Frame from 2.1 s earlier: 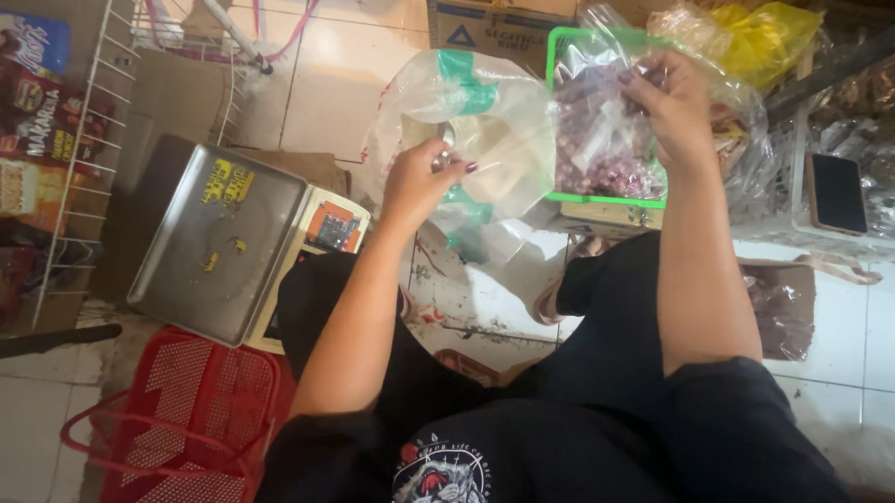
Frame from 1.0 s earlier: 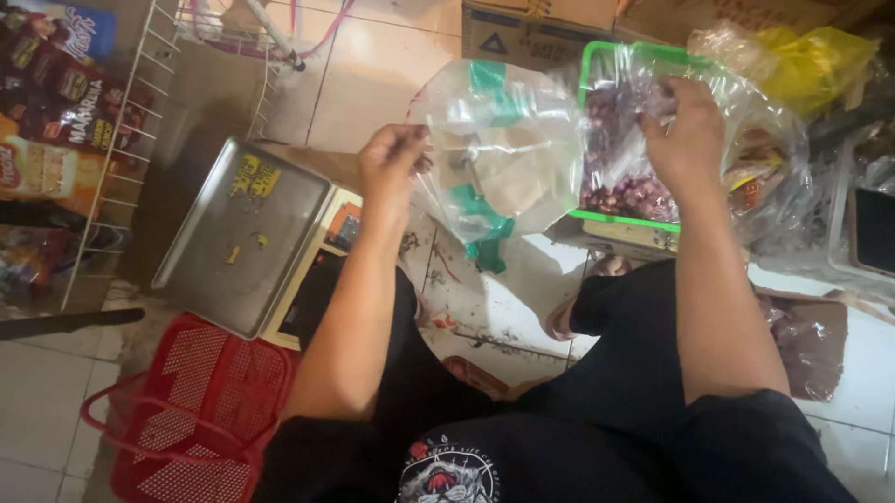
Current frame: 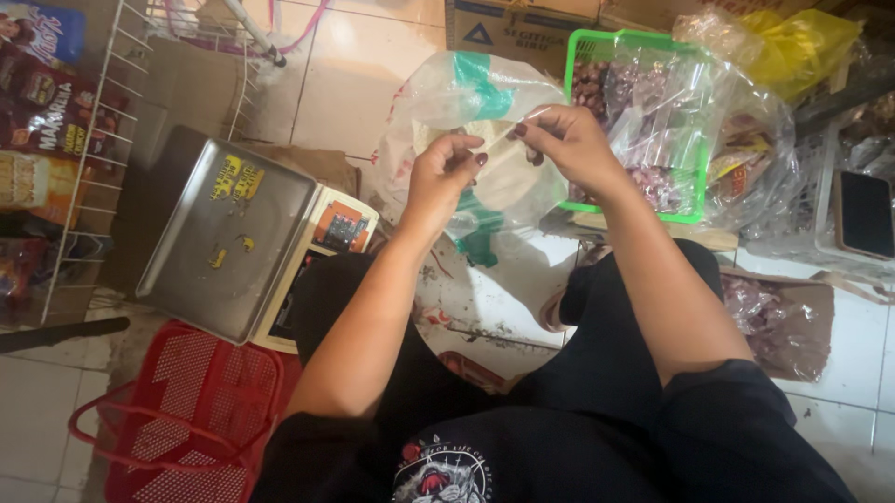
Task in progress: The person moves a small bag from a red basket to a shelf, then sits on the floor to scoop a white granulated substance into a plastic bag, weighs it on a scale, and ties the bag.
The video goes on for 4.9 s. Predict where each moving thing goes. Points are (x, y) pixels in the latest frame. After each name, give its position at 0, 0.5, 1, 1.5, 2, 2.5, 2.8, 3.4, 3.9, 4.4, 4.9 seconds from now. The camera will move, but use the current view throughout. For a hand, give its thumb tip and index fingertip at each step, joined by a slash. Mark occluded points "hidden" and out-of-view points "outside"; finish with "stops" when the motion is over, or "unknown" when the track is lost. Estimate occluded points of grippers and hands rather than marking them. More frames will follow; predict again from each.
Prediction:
small clear plastic bag: (496, 151) (482, 196) (488, 195) (475, 210) (506, 190) (477, 181) (476, 159) (376, 121) (380, 111) (383, 108) (371, 125)
large translucent sack with green stripe: (475, 147) (475, 147) (475, 147) (475, 147) (475, 147) (475, 147) (475, 147) (479, 149) (487, 146) (484, 156) (482, 172)
left hand: (482, 159)/(480, 148) (472, 151)/(487, 159) (478, 158)/(489, 171) (469, 145)/(477, 163) (499, 172)/(507, 170) (461, 142)/(471, 148) (428, 137)/(437, 141) (331, 125)/(324, 121) (373, 131)/(362, 104) (444, 175)/(409, 126) (440, 189)/(405, 140)
right hand: (519, 137)/(517, 141) (475, 179)/(466, 175) (476, 152)/(468, 133) (471, 208)/(466, 174) (518, 109)/(516, 90) (468, 171)/(479, 158) (498, 148)/(509, 143) (493, 196)/(493, 172) (509, 184)/(490, 160) (499, 169)/(499, 169) (501, 213)/(518, 205)

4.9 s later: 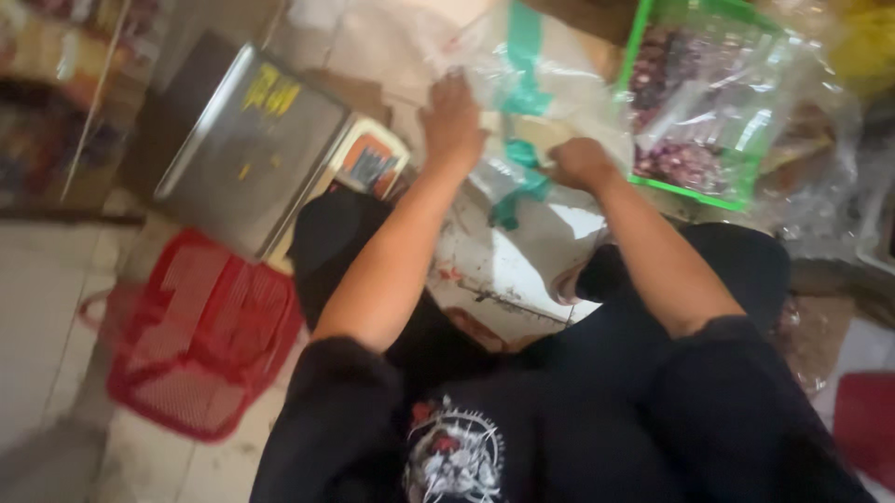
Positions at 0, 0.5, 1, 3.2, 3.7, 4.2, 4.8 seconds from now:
small clear plastic bag: (427, 49) (415, 79) (434, 68) hidden hidden hidden (495, 22)
large translucent sack with green stripe: (534, 119) (526, 140) (550, 158) (549, 137) (542, 140) (551, 128) (572, 136)
left hand: (485, 132)/(459, 72) (487, 147)/(453, 84) (497, 170)/(473, 92) (490, 81)/(490, 78) (476, 76)/(477, 74) (470, 72)/(459, 44) (513, 127)/(515, 82)
right hand: (540, 171)/(557, 166) (569, 205)/(573, 200) (549, 239)/(556, 230) unknown

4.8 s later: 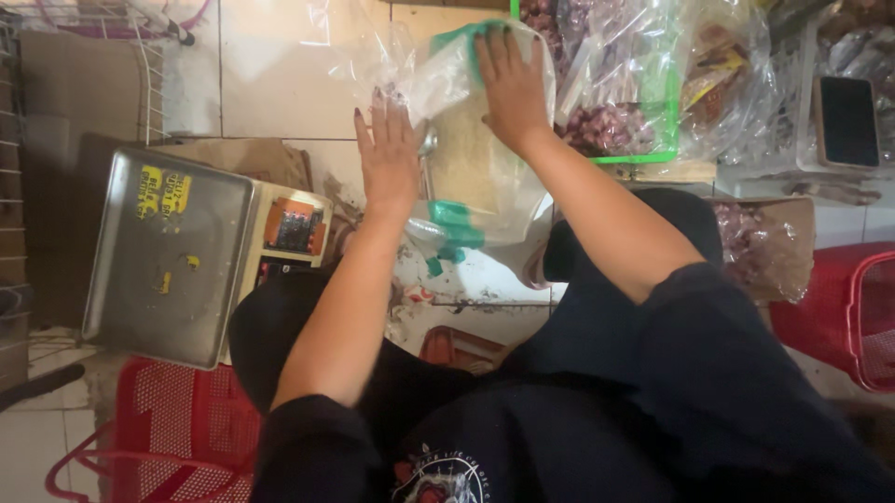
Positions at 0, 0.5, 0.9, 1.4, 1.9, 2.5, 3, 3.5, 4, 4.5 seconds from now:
small clear plastic bag: (357, 49) (347, 79) (329, 92) (323, 93) (315, 94) (412, 108) (437, 93) (427, 87) (364, 73) (362, 70)
large translucent sack with green stripe: (478, 140) (465, 135) (455, 140) (447, 142) (446, 160) stops
metal scoop: (427, 141) (427, 141) (427, 141) (427, 141) (427, 141) hidden hidden hidden (427, 128) (475, 132)
left hand: (418, 147)/(403, 103) (381, 117)/(375, 110) (373, 125)/(343, 118) (328, 139)/(318, 149) (346, 107)/(315, 98) (425, 140)/(399, 97) (441, 117)/(436, 114) (411, 131)/(397, 113) (324, 74)/(317, 67) (336, 65)/(330, 61)
right hand: (483, 119)/(482, 39) (541, 22)/(545, 15) (481, 56)/(502, 39) (480, 135)/(486, 64) (456, 131)/(450, 78) (440, 118)/(442, 98) (455, 115)/(465, 97) (466, 91)/(465, 73) (423, 154)/(454, 160) (478, 159)/(490, 145)

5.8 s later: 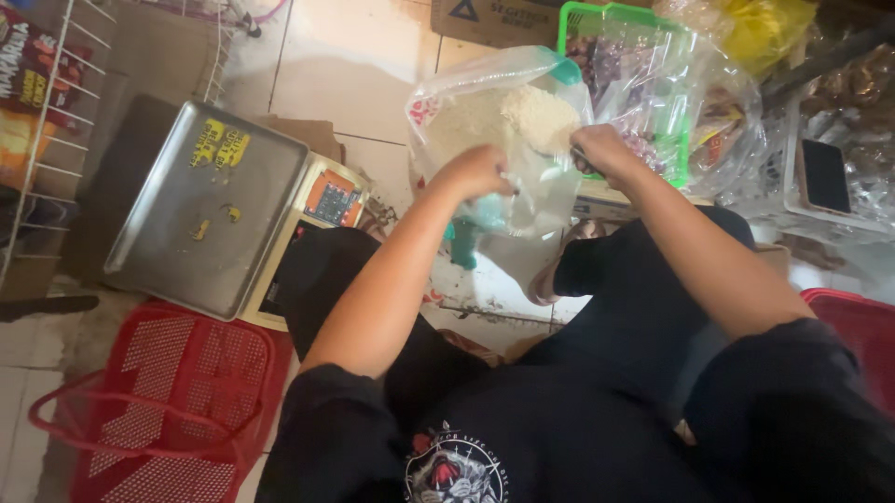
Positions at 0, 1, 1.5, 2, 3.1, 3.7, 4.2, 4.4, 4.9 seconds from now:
small clear plastic bag: (517, 189) (504, 142) (485, 124) (486, 126) (452, 106) (474, 125) (498, 130) (501, 131) (475, 126)
metal scoop: (543, 123) (519, 144) (492, 116) (492, 104) (473, 146) (528, 132) (525, 140) (510, 124) (541, 96)
left hand: (509, 193)/(497, 178) (494, 126)/(490, 127) (466, 87)/(473, 94) (461, 87)/(472, 86) (414, 58)/(428, 59) (444, 89)/(455, 88) (467, 103)/(478, 100) (473, 105)/(483, 102) (440, 89)/(452, 86)
right hand: (572, 138)/(571, 151) (549, 141)/(555, 155) (512, 92)/(518, 90) (513, 84)/(531, 78) (489, 154)/(494, 161) (562, 147)/(557, 154) (563, 142)/(564, 150) (543, 110)/(560, 110) (592, 85)/(608, 84)

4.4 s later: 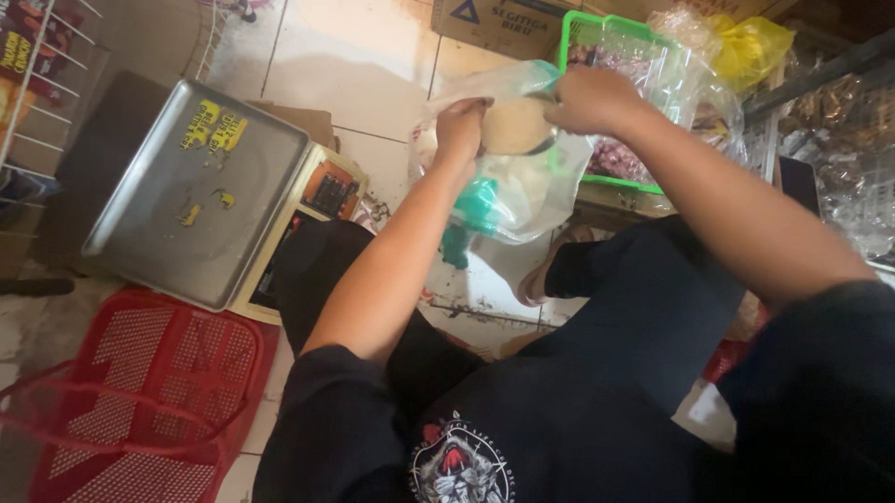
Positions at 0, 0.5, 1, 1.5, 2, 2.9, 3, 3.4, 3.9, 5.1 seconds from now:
small clear plastic bag: (506, 133) (483, 126) (472, 119) (470, 112) (484, 120) (487, 128) (481, 131) (482, 130) (475, 119) (488, 127)
metal scoop: (519, 126) (554, 99) (495, 168) (499, 145) (533, 144) (512, 94) (529, 92) (529, 165) (496, 157) (555, 126)
left hand: (480, 106)/(490, 104) (451, 87)/(463, 85) (436, 75)/(448, 73) (437, 67)/(449, 67) (454, 75)/(466, 73) (458, 86)/(469, 80) (452, 90)/(465, 83) (449, 92)/(458, 85) (449, 84)/(461, 84) (462, 87)/(472, 82)
right hand: (553, 114)/(568, 115) (606, 91)/(620, 92) (511, 164)/(519, 169) (517, 156)/(517, 151) (568, 159)/(561, 152) (545, 77)/(563, 73) (574, 76)/(588, 71) (557, 161)/(563, 163) (503, 151)/(511, 149) (601, 135)/(595, 124)

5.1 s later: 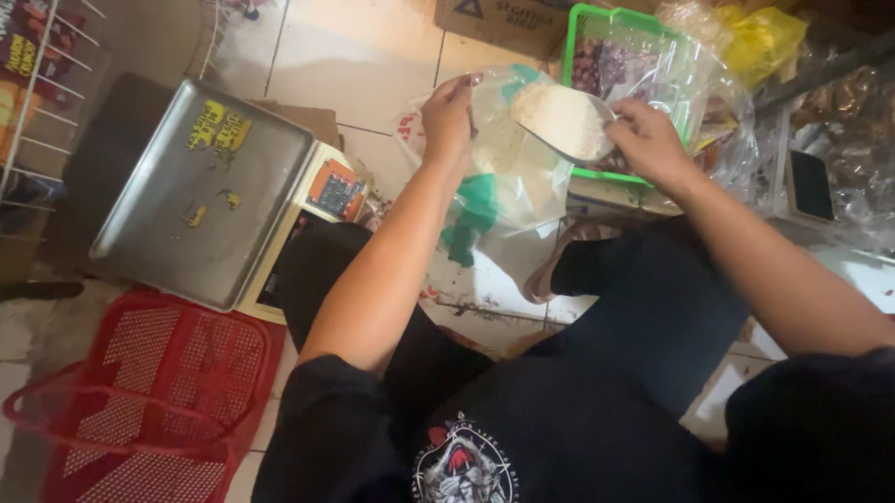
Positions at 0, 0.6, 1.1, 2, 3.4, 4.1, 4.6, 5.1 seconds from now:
small clear plastic bag: (496, 123) (489, 131) (487, 123) (484, 124) (491, 126) (486, 120) (503, 127) (541, 123)
metal scoop: (565, 122) (520, 87) (534, 158) (517, 143) (559, 81) (509, 152) (545, 154) (599, 156)
left hand: (469, 82)/(479, 77) (463, 84)/(474, 78) (458, 79)/(467, 77) (459, 83)/(471, 81) (467, 87)/(477, 82) (459, 89)/(468, 86) (515, 75)/(524, 81) (490, 104)/(500, 130)
right hand: (612, 130)/(605, 119) (566, 57)/(572, 55) (560, 155)/(563, 153) (539, 168)/(546, 152) (606, 70)/(606, 48) (522, 164)/(529, 129) (493, 128)/(493, 127) (605, 50)/(594, 78)

